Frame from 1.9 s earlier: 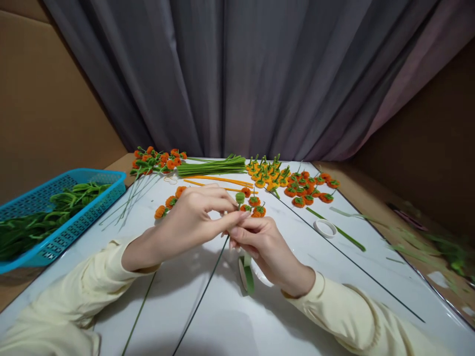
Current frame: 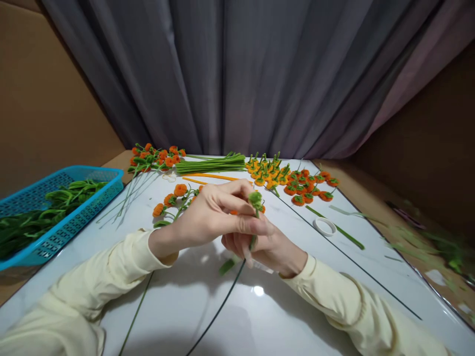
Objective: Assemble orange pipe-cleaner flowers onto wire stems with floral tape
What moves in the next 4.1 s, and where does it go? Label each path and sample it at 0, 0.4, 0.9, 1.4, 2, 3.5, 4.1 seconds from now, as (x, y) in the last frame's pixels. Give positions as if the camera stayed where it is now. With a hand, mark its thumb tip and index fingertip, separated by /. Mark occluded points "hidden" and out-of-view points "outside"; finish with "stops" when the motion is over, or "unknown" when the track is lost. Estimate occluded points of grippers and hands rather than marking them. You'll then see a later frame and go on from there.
wire stem with green bud: (235, 283) (225, 280) (215, 270) (228, 271) (218, 265) (214, 265) (210, 264)
green floral tape roll: (227, 266) (248, 280) (248, 258) (239, 251) (246, 242) (251, 247) (247, 244)
left hand: (281, 226)/(256, 238) (296, 191)/(280, 218) (284, 190)/(269, 208) (278, 195)/(272, 218) (270, 182)/(270, 186) (253, 199)/(243, 228) (251, 192)/(246, 212)
right hand: (241, 245)/(249, 260) (252, 227)/(267, 248) (252, 203)/(249, 218) (246, 217)/(245, 224) (247, 204)/(250, 214) (245, 201)/(249, 210) (240, 206)/(246, 212)

